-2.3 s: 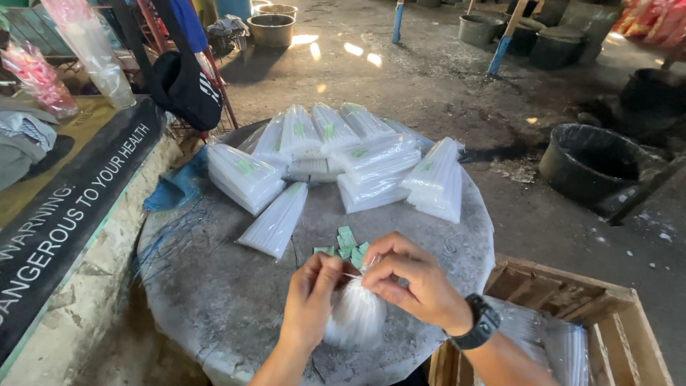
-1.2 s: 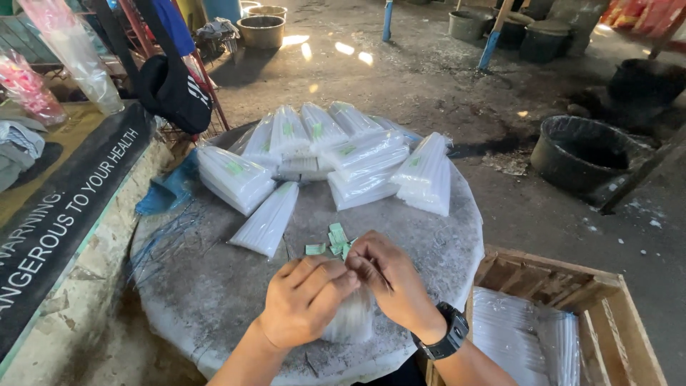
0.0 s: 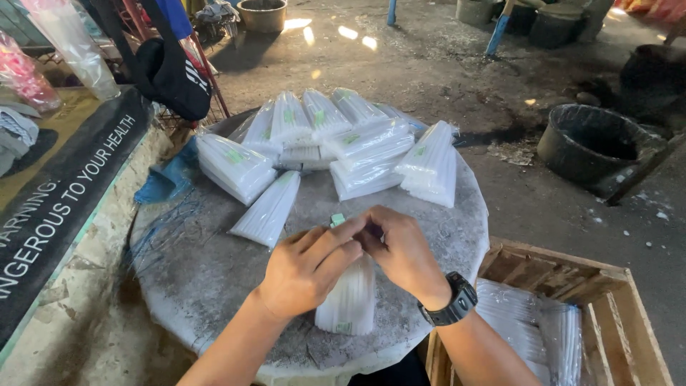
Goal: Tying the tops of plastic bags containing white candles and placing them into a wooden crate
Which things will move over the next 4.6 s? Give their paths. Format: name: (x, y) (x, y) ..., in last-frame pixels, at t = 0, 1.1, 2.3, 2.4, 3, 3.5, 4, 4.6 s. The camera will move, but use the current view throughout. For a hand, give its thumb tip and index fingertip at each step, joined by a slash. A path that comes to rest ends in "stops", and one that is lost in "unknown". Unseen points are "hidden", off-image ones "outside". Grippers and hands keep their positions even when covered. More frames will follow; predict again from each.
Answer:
left hand: (347, 250)/(351, 248) (331, 248)/(325, 245) (353, 229)/(342, 216) (354, 228)/(346, 224) (346, 229)/(351, 236) (354, 221)/(356, 234) (354, 218)/(348, 236) (350, 224)/(340, 236)
right hand: (362, 231)/(361, 237) (362, 236)/(360, 247) (361, 229)/(356, 235) (359, 233)/(355, 239) (365, 234)/(362, 236) (359, 237)/(368, 232) (366, 227)/(362, 228) (371, 235)/(379, 240)

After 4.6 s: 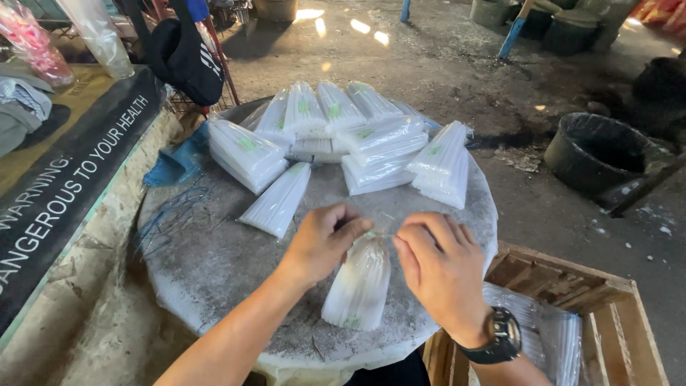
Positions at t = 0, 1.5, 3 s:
plastic bag of white candles: (358, 285) (292, 187) (279, 179)
left hand: (371, 222)/(360, 233) (284, 177)/(270, 174) (293, 205)/(276, 180)
right hand: (396, 234)/(404, 240) (312, 197)/(313, 184) (288, 171)/(291, 150)

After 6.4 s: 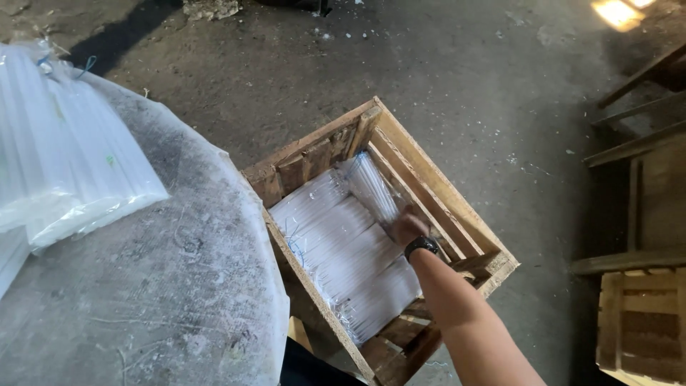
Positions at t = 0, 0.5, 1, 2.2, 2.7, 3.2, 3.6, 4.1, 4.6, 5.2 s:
plastic bag of white candles: (374, 189) (376, 194) (376, 245) outside outside outside outside outside outside hidden
blue string: hidden hidden (345, 246) outside outside outside outside outside outside hidden
right hand: (398, 228)/(405, 217) (397, 211)/(401, 210) (405, 220)/(389, 216) outside outside outside outside outside outside unknown

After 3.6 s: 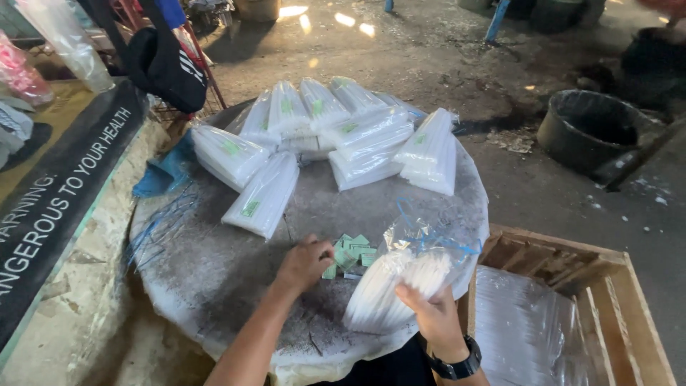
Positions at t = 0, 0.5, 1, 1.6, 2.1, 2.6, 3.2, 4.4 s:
plastic bag of white candles: (399, 285) (369, 272) (372, 273) (366, 279) (366, 284) (369, 282) (369, 284) (369, 297)
small green paper label: (329, 268) (311, 243) (320, 248) (356, 211) (370, 234) (362, 258) (362, 299) (367, 335)
blue string: (442, 242) (405, 218) (402, 216) (397, 226) (399, 235) (396, 232) (393, 229) (384, 190)
left hand: (333, 259)/(329, 258) (296, 232)/(296, 238) (301, 244)/(299, 253) (341, 206)/(337, 206) (376, 246)/(367, 230) (371, 225)/(371, 225) (371, 216)/(364, 215) (401, 134)/(396, 144)
right hand: (396, 280)/(428, 300) (367, 264)/(405, 289) (370, 264)/(404, 285) (381, 267)/(391, 283) (387, 253)/(364, 252) (382, 255)/(370, 232) (380, 237)/(373, 242) (354, 245)/(349, 231)

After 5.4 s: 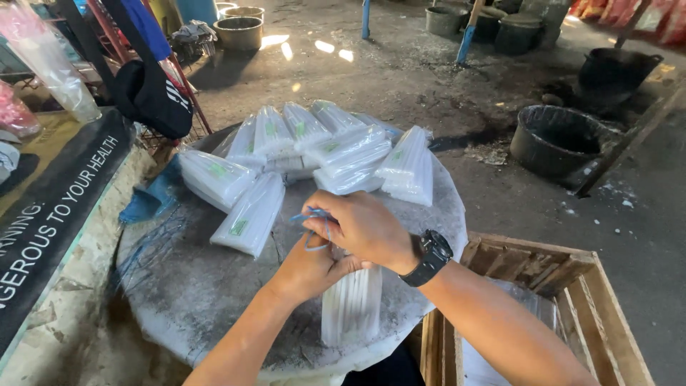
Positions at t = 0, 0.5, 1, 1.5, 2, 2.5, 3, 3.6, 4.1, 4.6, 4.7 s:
plastic bag of white candles: (352, 303) (342, 280) (344, 291) (345, 295) (345, 293) (346, 294) (342, 300) (337, 295) (334, 301) stops
small green paper label: (349, 323) (347, 318) (346, 321) (343, 324) (341, 327) (344, 331) (338, 335) (333, 335) stops
blue string: (313, 217) (317, 209) (351, 224) (355, 229) (352, 222) (356, 232) (330, 230) (343, 223) (348, 223) (341, 221) (342, 219)
left hand: (355, 256)/(354, 240) (349, 241)/(347, 238) (354, 239)/(357, 225) (360, 251)/(356, 224) (362, 242)/(356, 226) (348, 263)/(331, 257) (368, 257)/(350, 256) (357, 239)/(360, 226) (363, 237)/(350, 227) (348, 245)/(342, 231) (351, 241)/(342, 231)
right hand: (309, 223)/(310, 214) (361, 224)/(349, 185) (329, 274)/(321, 256) (335, 264)/(334, 263) (349, 256)/(347, 252) (345, 240)/(345, 235) (332, 236)/(332, 220) (369, 268)/(360, 258) (328, 259)/(348, 264) (329, 264)/(341, 254) (341, 260)/(352, 258)

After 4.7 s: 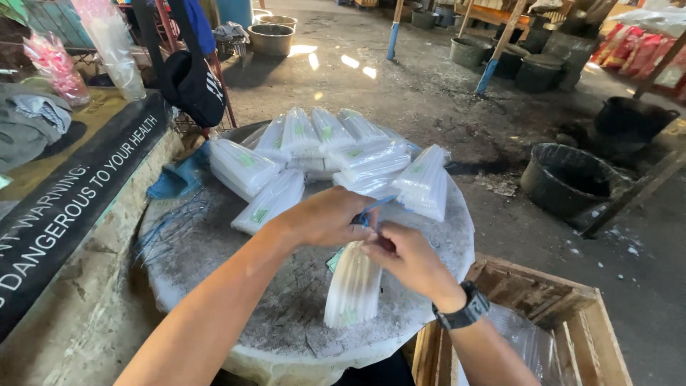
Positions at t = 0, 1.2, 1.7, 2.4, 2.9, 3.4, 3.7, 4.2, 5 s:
plastic bag of white candles: (353, 285) (370, 310) (364, 306) (354, 297) (363, 303) (367, 308) (372, 295) (366, 298) (362, 303)
blue string: (371, 211) (401, 294) (399, 292) (394, 289) (394, 313) (386, 323) (404, 308) (379, 299) (381, 304)
thin white string: hidden hidden hidden (216, 170) (275, 215) (362, 282) (335, 267) hidden hidden
left hand: (379, 231)/(369, 222) (165, 255)/(165, 253) (203, 226)/(204, 222) (212, 139)/(216, 143) (345, 238)/(344, 244) (361, 280)/(367, 263) (302, 263)/(289, 275) (371, 230)/(362, 226) (331, 198)/(321, 212)
right hand: (365, 249)/(374, 249) (408, 303)/(409, 306) unknown

